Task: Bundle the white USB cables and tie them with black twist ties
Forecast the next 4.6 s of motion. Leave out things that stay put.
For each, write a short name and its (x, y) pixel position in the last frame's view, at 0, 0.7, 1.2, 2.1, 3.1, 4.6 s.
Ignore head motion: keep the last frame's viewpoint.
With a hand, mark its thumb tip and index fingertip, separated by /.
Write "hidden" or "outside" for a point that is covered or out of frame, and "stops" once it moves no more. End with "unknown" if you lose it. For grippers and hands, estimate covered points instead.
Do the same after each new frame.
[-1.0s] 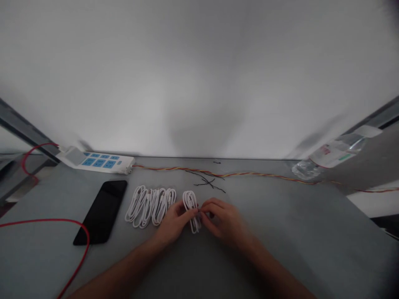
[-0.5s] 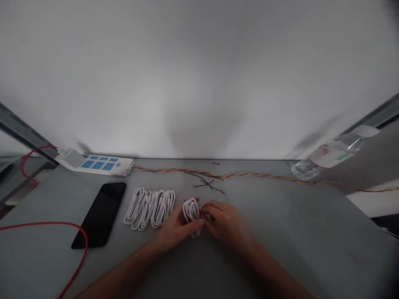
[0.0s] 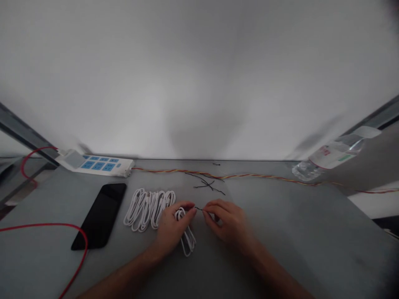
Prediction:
white USB cable: (185, 232) (186, 233) (188, 234) (194, 212) (199, 211) (199, 206)
black twist tie: (200, 209) (205, 202) (210, 183) stops
left hand: (195, 208)/(195, 205) (197, 207)/(195, 205) (198, 211)/(198, 209) (196, 214)/(190, 197) (194, 210)/(192, 196) (171, 190)/(169, 183)
right hand: (206, 211)/(203, 213) (215, 201)/(215, 205) (216, 184)/(214, 186) (195, 225)/(189, 207) (204, 201)/(194, 201) (220, 207)/(220, 215)

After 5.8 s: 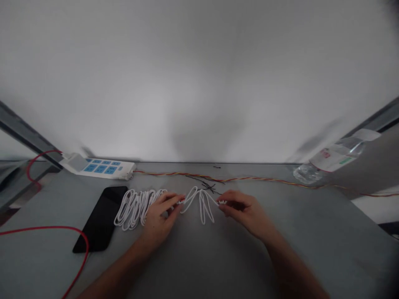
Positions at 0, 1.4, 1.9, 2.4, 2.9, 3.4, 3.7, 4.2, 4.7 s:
white USB cable: (201, 203) (201, 203) (200, 204) (200, 203) (200, 203) (201, 203) (201, 203) (200, 202) (201, 213)
left hand: (181, 204)/(186, 196) (186, 213)/(192, 211) (187, 214)/(192, 211) (188, 213)/(191, 212) (188, 214)/(191, 212) (187, 213)/(191, 211) (186, 214)/(190, 212) (180, 200)/(182, 202) (187, 219)/(182, 209)
right hand: (219, 205)/(215, 202) (214, 213)/(211, 212) (214, 213)/(211, 212) (214, 214)/(210, 212) (214, 213)/(211, 212) (214, 213)/(211, 212) (214, 213)/(212, 212) (216, 198)/(213, 200) (211, 220)/(217, 211)

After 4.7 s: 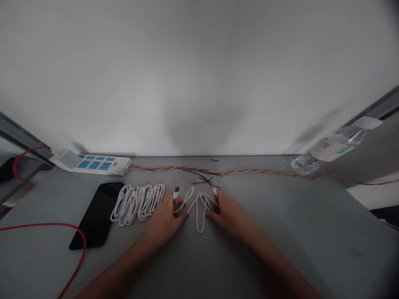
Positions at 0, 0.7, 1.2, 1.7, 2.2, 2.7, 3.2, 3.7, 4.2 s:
white USB cable: (199, 207) (196, 201) (199, 201) (199, 199) (196, 200) (194, 197) stops
left hand: (185, 213)/(180, 204) (194, 211)/(177, 206) (193, 205)/(187, 194) (194, 205)/(189, 203) (197, 207)/(185, 209) (193, 204)/(192, 199) stops
right hand: (209, 213)/(214, 205) (197, 206)/(213, 199) (198, 202)/(213, 198) (198, 204)/(215, 199) (197, 201)/(213, 201) (202, 198)/(219, 195) (202, 200)/(219, 196) (203, 198)/(219, 195) (205, 197)/(221, 194)

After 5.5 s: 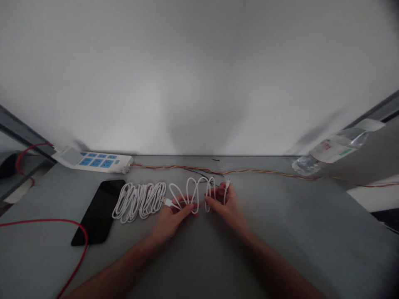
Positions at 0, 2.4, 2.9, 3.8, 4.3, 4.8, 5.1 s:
left hand: (194, 203)/(193, 199) (190, 200)/(196, 209) (193, 201)/(192, 213) (193, 201)/(195, 198) (191, 199)/(191, 201) (193, 205)/(197, 198) (192, 205)/(199, 197)
right hand: (205, 197)/(218, 190) (214, 183)/(211, 182) (195, 204)/(193, 205) (195, 207)/(191, 211) (191, 208)/(187, 213) (196, 206)/(197, 218) (196, 204)/(195, 217)

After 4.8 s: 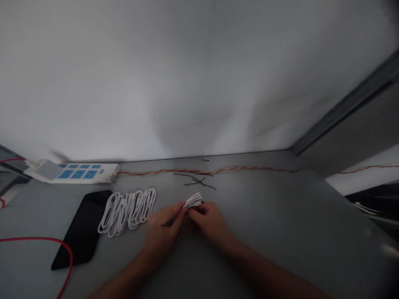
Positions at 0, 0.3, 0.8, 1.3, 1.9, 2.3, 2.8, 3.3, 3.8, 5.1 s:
white USB cable: (191, 203) (192, 202) (189, 199) (188, 200) (188, 202) (187, 203) (187, 209) (190, 210) (242, 192) (247, 195)
white USB cable: (147, 205) (147, 205) (147, 205) (147, 205) (147, 205) (147, 205) (147, 205) (147, 205) (177, 209) (183, 197)
black twist tie: hidden hidden hidden hidden hidden (185, 212) (186, 214) (191, 211) (244, 191) hidden
left hand: (184, 211)/(188, 203) (183, 210)/(190, 201) (182, 214)/(190, 199) (184, 216)/(188, 202) (182, 217)/(190, 203) (183, 218)/(189, 204) (188, 214)/(189, 206) (179, 212)/(180, 200) (178, 215)/(181, 199) (153, 191)/(153, 186)
right hand: (187, 211)/(189, 223) (186, 209)/(187, 223) (184, 206)/(182, 217) (186, 211)/(183, 214) (188, 213)/(185, 217) (190, 213)/(187, 220) (190, 216)/(185, 221) (198, 209)/(197, 215) (245, 190)/(248, 197) (224, 180)/(221, 177)

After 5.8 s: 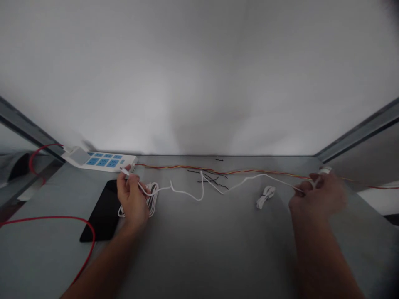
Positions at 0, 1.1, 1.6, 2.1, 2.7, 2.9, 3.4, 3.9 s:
white USB cable: (209, 184) (195, 208) (196, 200) (199, 195) (199, 197) (194, 199) (195, 190) (196, 190)
left hand: (138, 173)/(132, 166) (187, 210)/(187, 195) (173, 184)/(175, 186) (187, 199)/(189, 208) (185, 195)/(186, 204) (182, 193)/(184, 190) (178, 192)/(182, 188) (179, 195)/(183, 190)
right hand: (315, 171)/(316, 175) (210, 216)/(200, 211) (214, 199)/(208, 198) (210, 198)/(205, 196) (200, 209)/(195, 207) (206, 203)/(202, 203) (214, 193)/(209, 190) (214, 194)/(209, 192)

